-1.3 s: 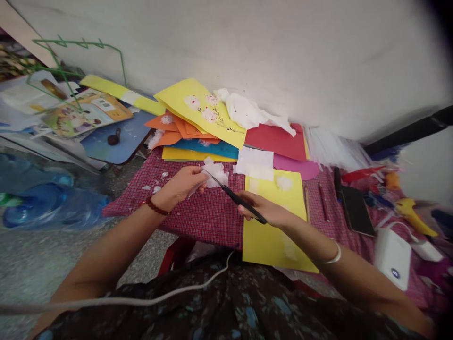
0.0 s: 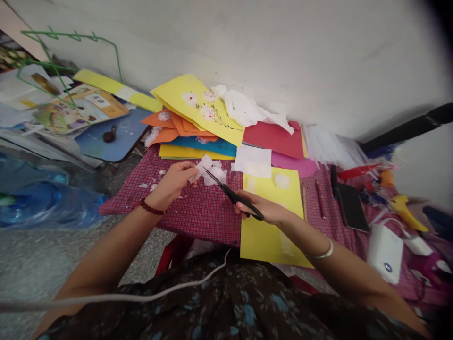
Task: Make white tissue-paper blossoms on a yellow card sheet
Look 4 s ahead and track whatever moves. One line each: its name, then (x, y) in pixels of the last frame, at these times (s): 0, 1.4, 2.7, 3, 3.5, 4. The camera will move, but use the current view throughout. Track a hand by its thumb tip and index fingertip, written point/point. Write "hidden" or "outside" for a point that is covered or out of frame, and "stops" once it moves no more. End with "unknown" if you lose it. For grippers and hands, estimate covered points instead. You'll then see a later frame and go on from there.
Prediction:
black-handled scissors: (233, 195) (228, 195) (299, 214) (302, 228) (307, 230) (328, 235)
white tissue strip: (251, 185) (251, 185) (251, 185) (251, 185) (251, 185) (248, 206)
left hand: (201, 172)/(198, 173) (202, 174)/(198, 173) (222, 171)/(222, 171) (253, 190)/(244, 189) (242, 184)/(242, 186) (248, 188)/(252, 178)
right hand: (235, 205)/(236, 207) (228, 206)/(230, 206) (312, 229)/(284, 218) (315, 250)/(290, 232) (323, 252)/(294, 235) (344, 262)/(307, 235)

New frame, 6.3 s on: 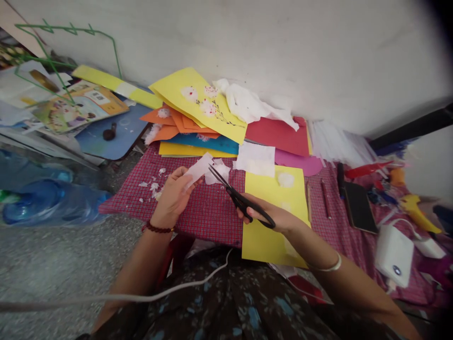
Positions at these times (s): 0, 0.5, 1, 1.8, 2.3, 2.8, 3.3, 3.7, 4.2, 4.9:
black-handled scissors: (238, 198) (235, 196) (236, 193) (236, 192) (237, 188) (236, 196) (238, 194) (240, 191) (236, 191) (277, 186)
white tissue strip: (197, 171) (199, 173) (205, 173) (204, 175) (205, 170) (206, 174) (210, 173) (204, 165) (209, 167) (208, 165)
left hand: (195, 176)/(188, 176) (199, 175)/(191, 178) (205, 175)/(197, 178) (203, 179)/(196, 178) (205, 172)/(197, 172) (212, 172)/(204, 174) (216, 168)/(209, 170) (204, 170)/(196, 170) (215, 170)/(208, 170) (210, 168)/(212, 157)
right hand: (246, 210)/(236, 209) (240, 209)/(237, 210) (241, 202)/(239, 206) (247, 200)/(235, 207) (245, 198)/(237, 201) (245, 209)/(239, 209) (243, 203)/(242, 205) (245, 202)/(241, 206) (239, 201)/(240, 204) (299, 199)/(262, 195)

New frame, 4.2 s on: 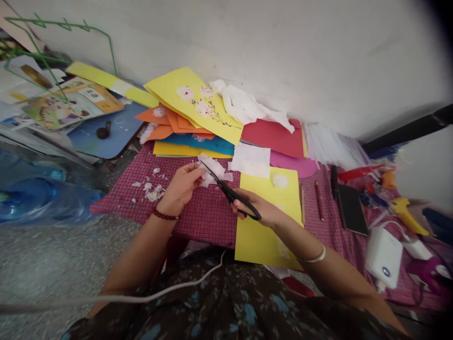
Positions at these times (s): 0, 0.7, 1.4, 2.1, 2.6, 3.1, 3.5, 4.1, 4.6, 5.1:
black-handled scissors: (229, 193) (270, 188) (345, 244) (348, 253) (338, 251) (347, 262) (342, 256) (338, 266) (260, 230) (242, 202)
white tissue strip: (283, 247) (283, 247) (283, 247) (283, 247) (283, 247) (332, 254) (329, 248) (330, 223) (236, 208) (217, 183)
left hand: (209, 171)/(202, 171) (204, 169)/(207, 158) (253, 181)/(251, 183) (282, 223)/(281, 225) (284, 219)/(286, 219) (286, 228)/(286, 233) (284, 217)/(288, 220) (284, 214)/(284, 212) (234, 190)/(227, 202) (221, 175)/(218, 184)
right hand: (232, 202)/(233, 205) (290, 201)/(255, 197) (369, 274)/(322, 241) (366, 281)/(325, 248) (355, 280)/(318, 242) (367, 297)/(326, 252) (361, 292)/(322, 249) (357, 302)/(317, 254) (264, 249)/(245, 220) (244, 213)/(236, 206)

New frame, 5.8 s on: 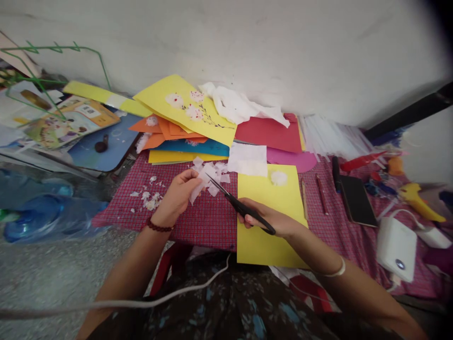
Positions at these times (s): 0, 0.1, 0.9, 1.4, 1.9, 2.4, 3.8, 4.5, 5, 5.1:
black-handled scissors: (238, 205) (236, 204) (235, 199) (233, 202) (234, 199) (231, 202) (227, 200) (243, 200) (268, 215) (272, 215)
white tissue strip: (199, 186) (200, 188) (196, 177) (202, 182) (201, 176) (202, 181) (201, 177) (197, 166) hidden hidden
left hand: (204, 181)/(198, 181) (207, 182)/(201, 181) (198, 178)/(191, 179) (209, 180)/(204, 183) (204, 175)/(199, 174) (207, 179)/(202, 181) (206, 177)/(201, 176) (196, 169)/(202, 164) (205, 158)/(205, 164) (202, 159)/(203, 160)
right hand: (244, 220)/(237, 216) (242, 219)/(235, 215) (240, 211)/(234, 210) (237, 211)/(236, 211) (240, 208)/(236, 210) (237, 214)/(236, 213) (231, 208)/(231, 208) (257, 204)/(238, 209) (282, 226)/(258, 223) (285, 226)/(260, 223)

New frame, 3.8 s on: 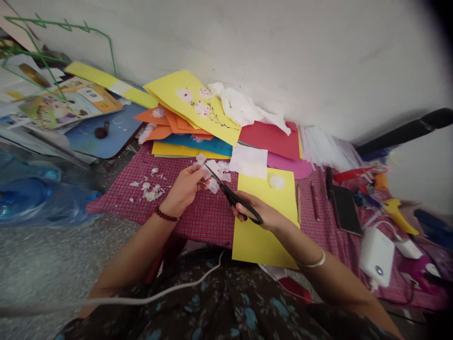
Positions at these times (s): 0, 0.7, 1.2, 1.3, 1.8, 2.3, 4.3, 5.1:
black-handled scissors: (231, 195) (244, 197) (261, 213) (264, 212) (273, 211) (275, 219) (291, 158) (291, 158)
white tissue strip: (205, 172) (201, 162) hidden hidden hidden hidden hidden hidden
rectangular white tissue sheet: (248, 161) (248, 161) (248, 161) (248, 161) (248, 161) (265, 154) hidden (237, 198)
left hand: (210, 173)/(205, 172) (200, 165)/(206, 160) (210, 154)/(208, 160) (206, 155)/(207, 157) (241, 163)/(233, 163) (258, 151)/(258, 150) unknown
right hand: (234, 204)/(232, 205) (258, 203)/(238, 206) (279, 225)/(256, 222) (282, 225)/(258, 222) (291, 226)/(268, 220) (288, 244)/(284, 219) (255, 161)/(252, 162) (250, 206)/(245, 201)

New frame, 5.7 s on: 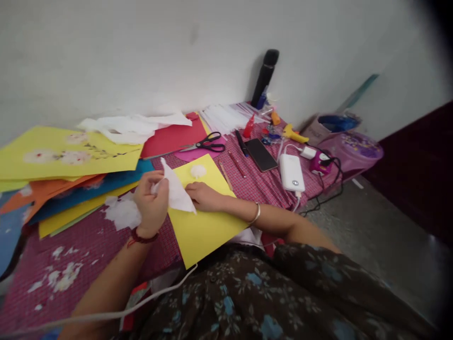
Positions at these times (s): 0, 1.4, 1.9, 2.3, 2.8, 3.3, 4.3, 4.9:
rectangular white tissue sheet: (175, 190) (174, 177) (171, 178) (179, 185) (181, 186) (179, 185) (173, 182) (174, 183)
small white tissue scrap: hidden (203, 228) (203, 228) (203, 228) (195, 223) (148, 204) hidden hidden
left hand: (164, 182)/(163, 185) (184, 191)/(183, 190) (191, 196)/(191, 196) (205, 220)/(206, 214) (195, 222)/(190, 226) (159, 200)/(159, 197) (187, 192)/(192, 190) (189, 189)/(191, 188)
right hand: (186, 205)/(183, 205) (184, 189)/(183, 190) (188, 182)/(186, 192) (186, 187)/(186, 188) (186, 187)/(186, 189) (188, 180)/(186, 187) (187, 188)/(194, 187) (190, 184)/(194, 187)

